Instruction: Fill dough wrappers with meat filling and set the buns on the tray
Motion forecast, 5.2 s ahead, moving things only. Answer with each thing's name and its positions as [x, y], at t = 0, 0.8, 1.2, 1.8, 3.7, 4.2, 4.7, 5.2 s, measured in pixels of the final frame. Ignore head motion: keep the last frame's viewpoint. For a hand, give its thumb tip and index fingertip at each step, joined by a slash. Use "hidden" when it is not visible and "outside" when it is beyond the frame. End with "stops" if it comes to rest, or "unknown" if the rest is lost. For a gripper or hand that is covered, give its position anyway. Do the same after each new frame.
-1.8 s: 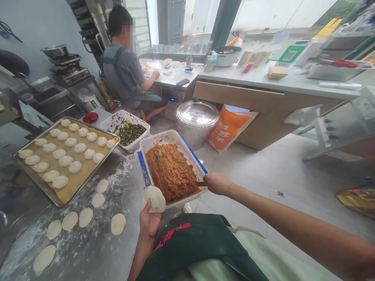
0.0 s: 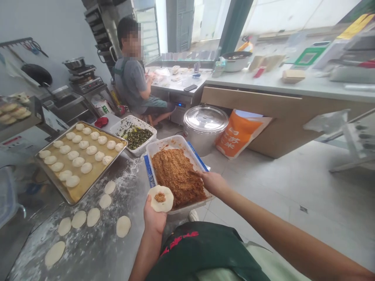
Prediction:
round dough wrapper: [161, 198] [162, 200] [161, 201] [163, 190] [155, 197] [156, 199] stops
flat metal filling spatula: hidden hidden [187, 185] [171, 191] hidden [174, 163] [176, 177] [179, 182]
left hand: [152, 194]/[156, 188] [152, 196]/[157, 191] [152, 196]/[157, 192] [153, 183]/[161, 178] [147, 194]/[151, 189] [147, 195]/[151, 190] [145, 199]/[150, 193] [145, 195]/[151, 190]

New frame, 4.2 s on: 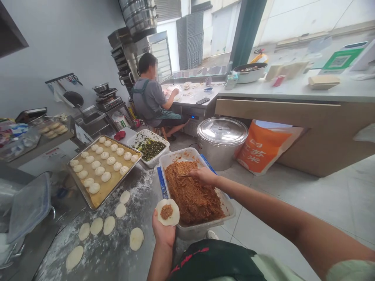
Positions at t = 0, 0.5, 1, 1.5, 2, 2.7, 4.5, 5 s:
round dough wrapper: [168, 212] [167, 215] [166, 213] [174, 207] [170, 211] [171, 211] [171, 214] [171, 211]
flat metal filling spatula: [186, 176] [188, 191] [192, 196] [186, 208] [194, 202] [204, 194] [216, 195] hidden
left hand: [159, 207]/[163, 202] [157, 211]/[162, 205] [157, 207]/[163, 202] [164, 200]/[171, 195] [162, 205]/[167, 200] stops
right hand: [198, 180]/[188, 180] [199, 189]/[192, 190] [202, 194]/[195, 196] [202, 213]/[188, 210] unknown

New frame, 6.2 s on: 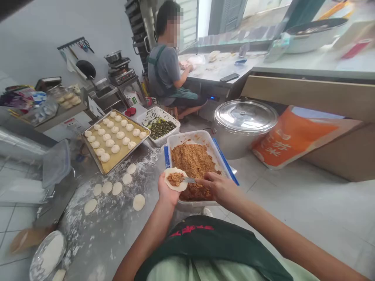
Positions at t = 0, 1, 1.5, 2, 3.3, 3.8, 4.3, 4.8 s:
round dough wrapper: [176, 179] [165, 185] [170, 186] [174, 186] [174, 181] [173, 177] [172, 178] [173, 181]
flat metal filling spatula: [191, 180] [198, 188] [219, 193] [217, 194] [189, 184] [188, 180] [185, 188] [235, 179]
left hand: [167, 171]/[174, 168] [156, 179]/[162, 175] [163, 180]/[168, 176] [167, 179]/[173, 176] [167, 175]/[172, 171] [164, 174]/[169, 168] [163, 173]/[169, 169] [171, 174]/[172, 171]
right hand: [210, 187]/[194, 181] [212, 189]/[207, 192] [233, 198]/[220, 200] [232, 194]/[221, 195] [201, 185]/[200, 189] [195, 185]/[196, 187] [192, 194]/[194, 197] [238, 189]/[234, 192]

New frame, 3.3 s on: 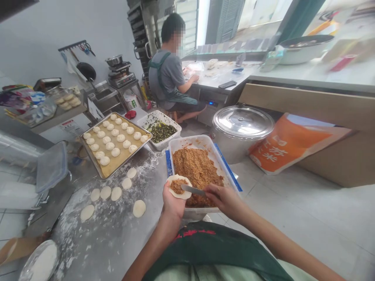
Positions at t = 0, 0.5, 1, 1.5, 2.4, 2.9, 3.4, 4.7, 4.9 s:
round dough wrapper: [179, 187] [178, 183] [176, 184] [178, 187] [193, 199] [195, 200] [192, 201] [186, 191] [185, 189]
flat metal filling spatula: [195, 190] [194, 186] [192, 195] [240, 185] hidden hidden hidden hidden hidden
left hand: [171, 180]/[176, 176] [169, 179]/[174, 173] [168, 179]/[173, 174] [176, 180]/[176, 177] [197, 191]/[193, 184] [200, 193]/[196, 186] [193, 189]/[193, 185] [191, 187]/[192, 184] [190, 184]/[190, 176]
right hand: [208, 192]/[206, 196] [202, 192]/[202, 194] [199, 201]/[201, 205] [244, 196]/[240, 199] [195, 186]/[192, 181] [192, 186]/[190, 184] [192, 186]/[190, 189] [189, 182]/[187, 182] [189, 178]/[187, 179]

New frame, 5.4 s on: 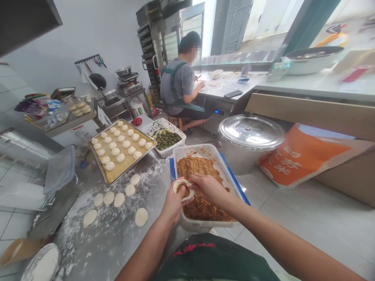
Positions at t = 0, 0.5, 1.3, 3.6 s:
round dough wrapper: [183, 190] [188, 197] [187, 196] [187, 203]
left hand: [186, 186]/[185, 179] [193, 197]/[194, 191] [192, 191]/[191, 186] [177, 184]/[190, 193]
right hand: [191, 186]/[191, 189] [191, 191]/[192, 192] [193, 191]/[194, 192] [193, 200]/[186, 194]

